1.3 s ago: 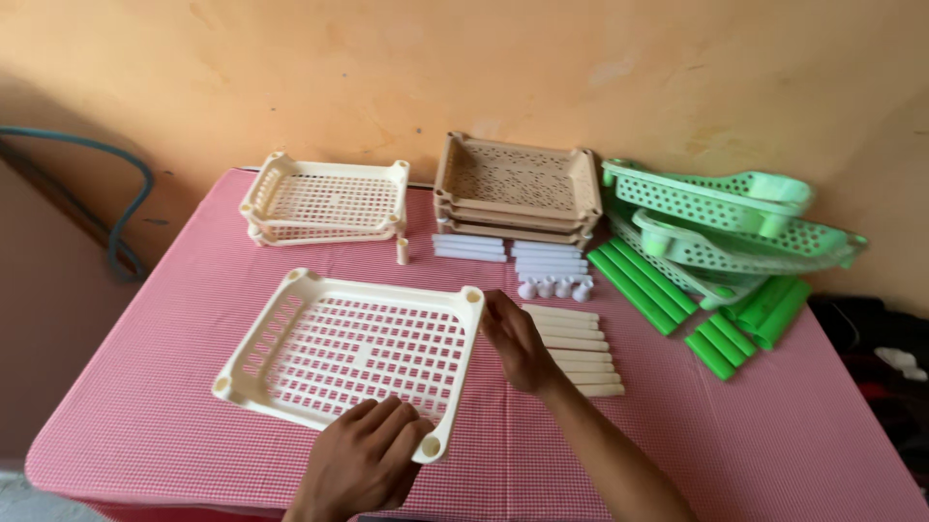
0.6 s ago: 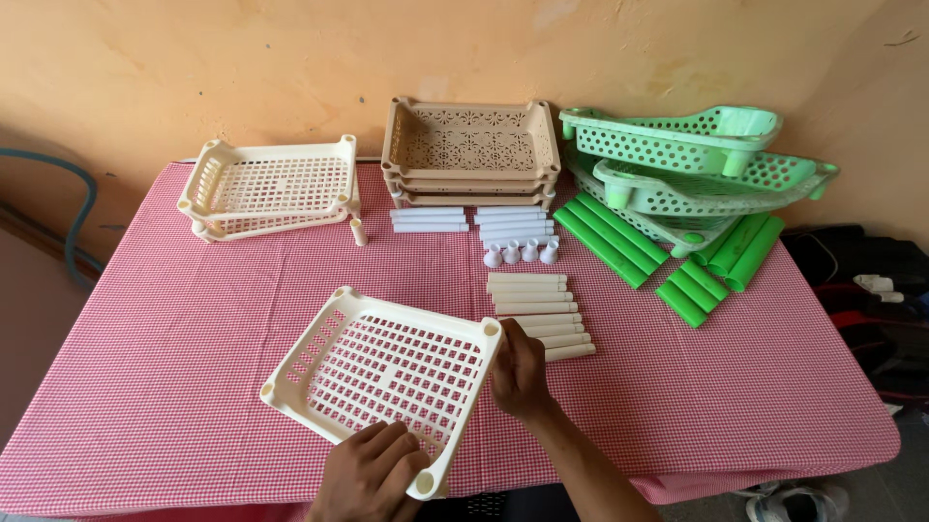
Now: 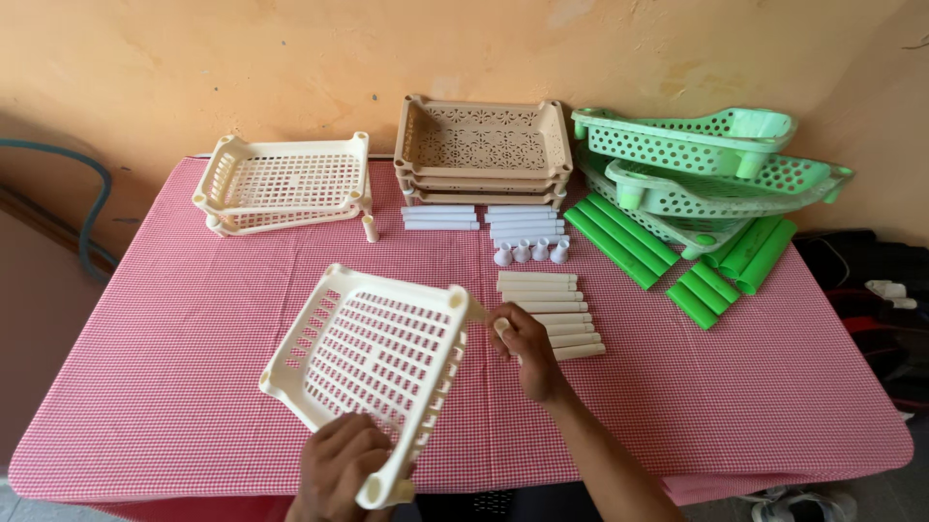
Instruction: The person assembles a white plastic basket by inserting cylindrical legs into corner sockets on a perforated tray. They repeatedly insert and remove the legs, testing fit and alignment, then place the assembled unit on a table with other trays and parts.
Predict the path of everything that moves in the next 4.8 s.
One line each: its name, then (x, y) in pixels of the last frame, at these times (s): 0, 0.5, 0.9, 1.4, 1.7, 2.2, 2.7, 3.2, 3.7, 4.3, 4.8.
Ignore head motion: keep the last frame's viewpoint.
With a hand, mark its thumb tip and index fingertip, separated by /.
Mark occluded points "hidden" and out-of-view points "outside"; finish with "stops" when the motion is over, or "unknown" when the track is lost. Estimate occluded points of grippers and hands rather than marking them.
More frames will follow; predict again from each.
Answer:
white perforated plastic tray: (370, 365) (245, 404) (240, 419) (263, 409) (404, 397) (406, 340) (405, 347) (367, 356) (259, 341) (270, 336) (295, 360)
short cream cylindrical leg: (504, 328) (362, 240) (352, 233) (348, 242) (344, 232) stops
short cream cylindrical leg: hidden hidden hidden hidden hidden hidden hidden hidden (385, 257) (371, 233) (360, 234)
left hand: (416, 466)/(391, 457) (282, 501)/(254, 471) (259, 497)/(230, 478) (272, 481)/(250, 484) (382, 490)/(361, 500) (360, 367)/(279, 365) (335, 381)/(298, 371) (310, 414)/(260, 402) (238, 406)/(175, 417) (253, 401)/(193, 406) (272, 410)/(211, 403)
right hand: (504, 322)/(490, 334) (360, 242)/(364, 223) (356, 233)/(353, 218) (340, 256)/(348, 239) (395, 289)/(380, 292) (527, 279)/(511, 276) (522, 293)/(502, 296) (480, 286)/(466, 297) (383, 252)/(381, 250) (371, 239)/(378, 236) (390, 246)/(373, 259)

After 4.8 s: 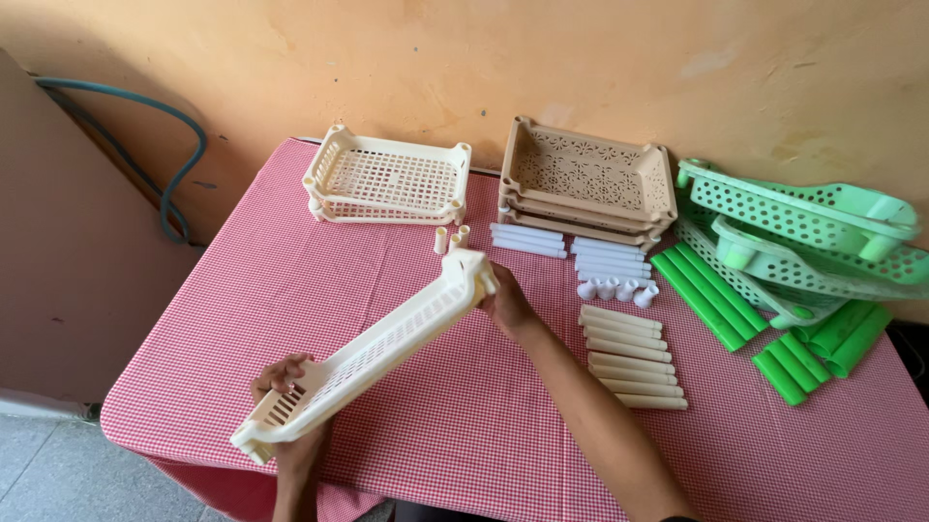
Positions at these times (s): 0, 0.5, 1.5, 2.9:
white perforated plastic tray: (372, 355) (385, 382) (328, 354) (323, 128)
left hand: (342, 399)/(292, 380) (350, 405)/(306, 368) (308, 379)/(270, 369) (330, 184)/(320, 174)
right hand: (479, 263)/(457, 272) (504, 306)/(483, 320) (468, 247)/(468, 244) (487, 447)/(485, 431)

